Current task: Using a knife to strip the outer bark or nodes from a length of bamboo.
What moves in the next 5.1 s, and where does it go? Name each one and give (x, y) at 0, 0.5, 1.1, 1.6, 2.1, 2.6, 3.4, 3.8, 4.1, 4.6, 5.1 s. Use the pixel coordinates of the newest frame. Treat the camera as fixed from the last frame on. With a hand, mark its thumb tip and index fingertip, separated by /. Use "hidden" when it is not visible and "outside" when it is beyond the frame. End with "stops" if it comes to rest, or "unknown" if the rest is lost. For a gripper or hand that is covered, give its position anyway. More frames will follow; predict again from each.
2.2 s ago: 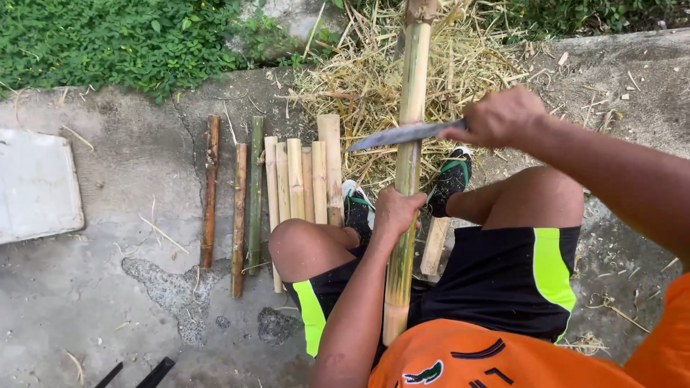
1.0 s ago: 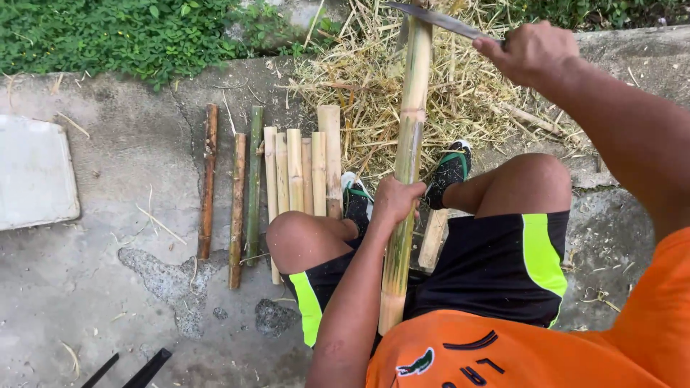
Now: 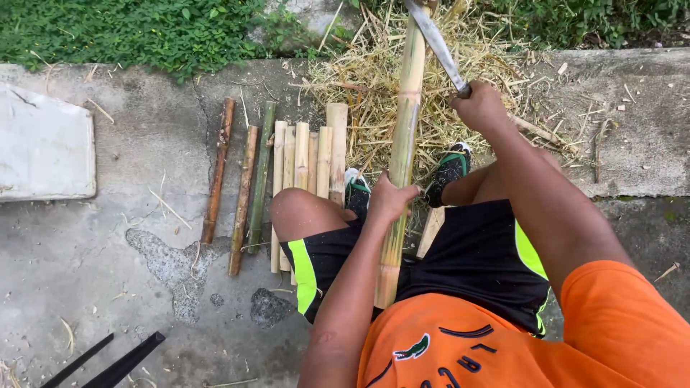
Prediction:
large steel knife: (442, 52) (431, 105) (430, 117) (426, 118) (431, 94) (431, 89) (440, 79) (453, 49) (446, 81) (447, 53) (459, 41)
right hand: (449, 101)/(464, 104) (453, 117)/(494, 124) (448, 112)/(490, 117) (447, 113)/(490, 116) (458, 99)/(503, 101) (458, 100)/(494, 99) (463, 100)/(497, 98) (485, 52)/(522, 72) (477, 80)/(519, 93) (463, 58)/(503, 75) (472, 51)/(510, 65)

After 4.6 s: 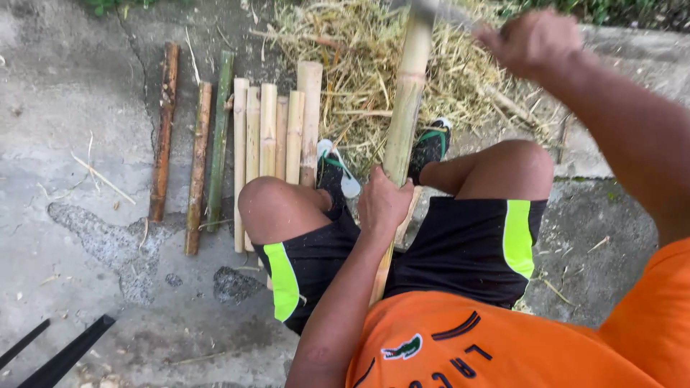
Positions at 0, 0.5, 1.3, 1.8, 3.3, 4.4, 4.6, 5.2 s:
long green-yellow bamboo pole: (402, 126) (401, 126) (401, 131) (403, 128) (403, 132) (387, 119) (384, 120) (388, 127)
large steel knife: (455, 17) (469, 3) (456, 1) outside outside outside outside outside
left hand: (410, 181)/(380, 172) (410, 184)/(384, 176) (410, 186)/(382, 177) (411, 184)/(382, 176) (417, 184)/(381, 175) (411, 95)/(388, 91) (407, 100)/(386, 94) (408, 101)/(383, 95)
right hand: (476, 27)/(514, 53) (486, 19)/(520, 41) (478, 5)/(512, 27) (488, 8)/(521, 30) (475, 21)/(499, 53) (469, 16)/(494, 54) (465, 24)/(496, 57) (456, 25)/(484, 65)

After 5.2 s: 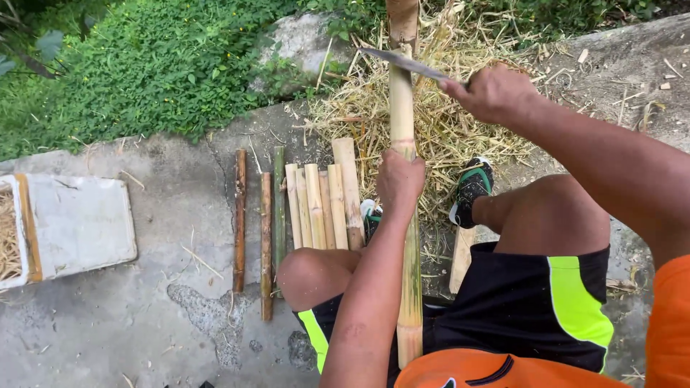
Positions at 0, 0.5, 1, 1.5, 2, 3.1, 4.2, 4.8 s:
long green-yellow bamboo pole: (405, 185) (404, 188) (401, 189) (400, 188) (401, 184) (396, 189) (406, 352) (393, 311)
large steel knife: (426, 71) (431, 67) (433, 66) (411, 140) (432, 75) (402, 155) (538, 176) (429, 234)
left hand: (418, 161)/(396, 159) (417, 165)/(400, 162) (419, 163)/(405, 163) (419, 215)/(417, 216) (418, 218)/(417, 222) (410, 224)/(389, 216) (405, 385)/(408, 338) (415, 317)/(389, 299)
right hand: (442, 91)/(485, 113) (447, 88)/(482, 113) (450, 95)/(492, 108) (433, 153)/(475, 150) (448, 97)/(490, 116) (426, 146)/(465, 150) (512, 205)/(487, 190) (454, 255)/(486, 255)

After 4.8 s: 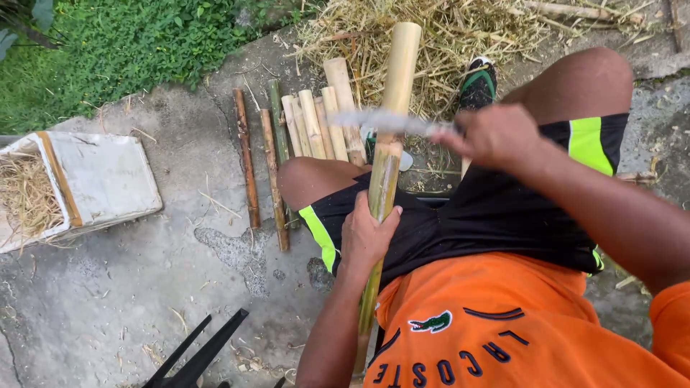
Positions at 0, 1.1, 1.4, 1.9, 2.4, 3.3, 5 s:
long green-yellow bamboo pole: (379, 205) (367, 206) (367, 212) (360, 228) (341, 218) (393, 89) (387, 91)
large steel knife: (410, 125) (397, 123) (398, 127) (379, 177) (479, 23) (464, 157) (440, 165)
left hand: (400, 206)/(376, 196) (383, 218)/(377, 207) (373, 230)/(384, 222) (356, 242)/(376, 234) (343, 246)/(336, 213) (428, 122)/(395, 110) outside/(601, 324)
right hand: (435, 139)/(473, 139) (429, 126)/(458, 112) (433, 138)/(462, 127) (424, 157)/(455, 141) (521, 65)/(442, 74) (457, 234)/(463, 213) (431, 225)/(439, 214)

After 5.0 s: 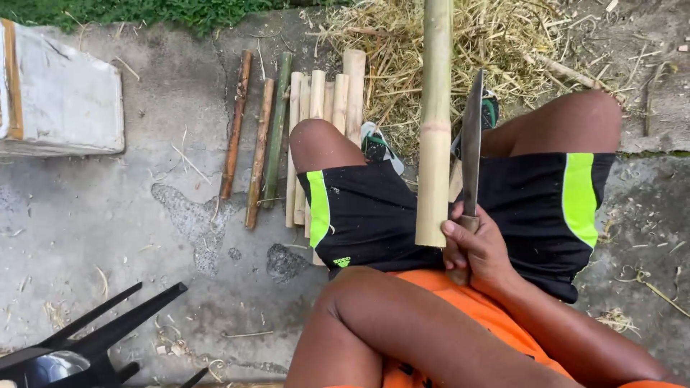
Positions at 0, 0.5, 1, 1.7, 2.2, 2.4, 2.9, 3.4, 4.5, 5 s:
long green-yellow bamboo pole: (436, 86) (420, 105) (431, 108) (433, 109) (426, 102) stops
large steel knife: (471, 167) (453, 184) (459, 184) (469, 131) (446, 158) (446, 164) (452, 174) (451, 169) (438, 125) (439, 117)
right hand: (449, 223)/(457, 215) (436, 240)/(445, 232) (441, 237)/(451, 221) (493, 180)/(502, 178) (476, 172)/(500, 169) (475, 182)/(500, 173) (477, 182)/(521, 182) (475, 171)/(517, 171) (462, 143)/(488, 134) (464, 129)/(497, 127)

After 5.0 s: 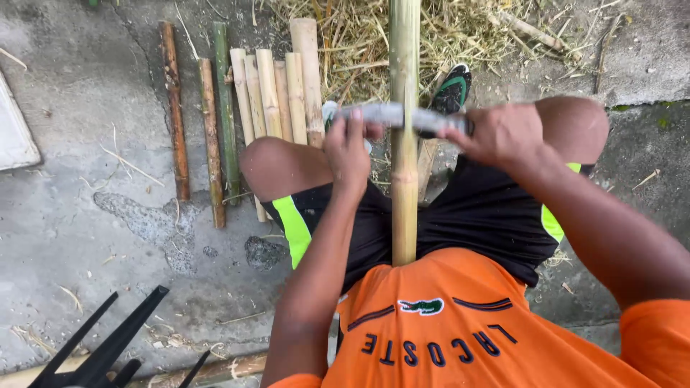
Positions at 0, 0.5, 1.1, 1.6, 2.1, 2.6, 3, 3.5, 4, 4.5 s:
large steel knife: (415, 119) (409, 106) (412, 103) (408, 13) (417, 166) (416, 190) (411, 179) (399, 145) (399, 136) (406, 136)
left hand: (356, 107)/(370, 113) (350, 101)/(366, 104) (351, 85)/(365, 88) outside/(358, 10) (363, 161)/(376, 166) (364, 192)/(375, 197) (362, 175)/(372, 181) (351, 147)/(361, 155) (352, 128)/(362, 133) (355, 117)/(363, 117)
right hand: (443, 132)/(476, 123) (441, 120)/(486, 119) (444, 113)/(486, 113) (435, 39)/(476, 50) (440, 180)/(476, 174) (437, 199)/(466, 191) (432, 191)/(454, 178) (423, 169)/(451, 159) (421, 149)/(451, 148) (425, 136)/(452, 131)

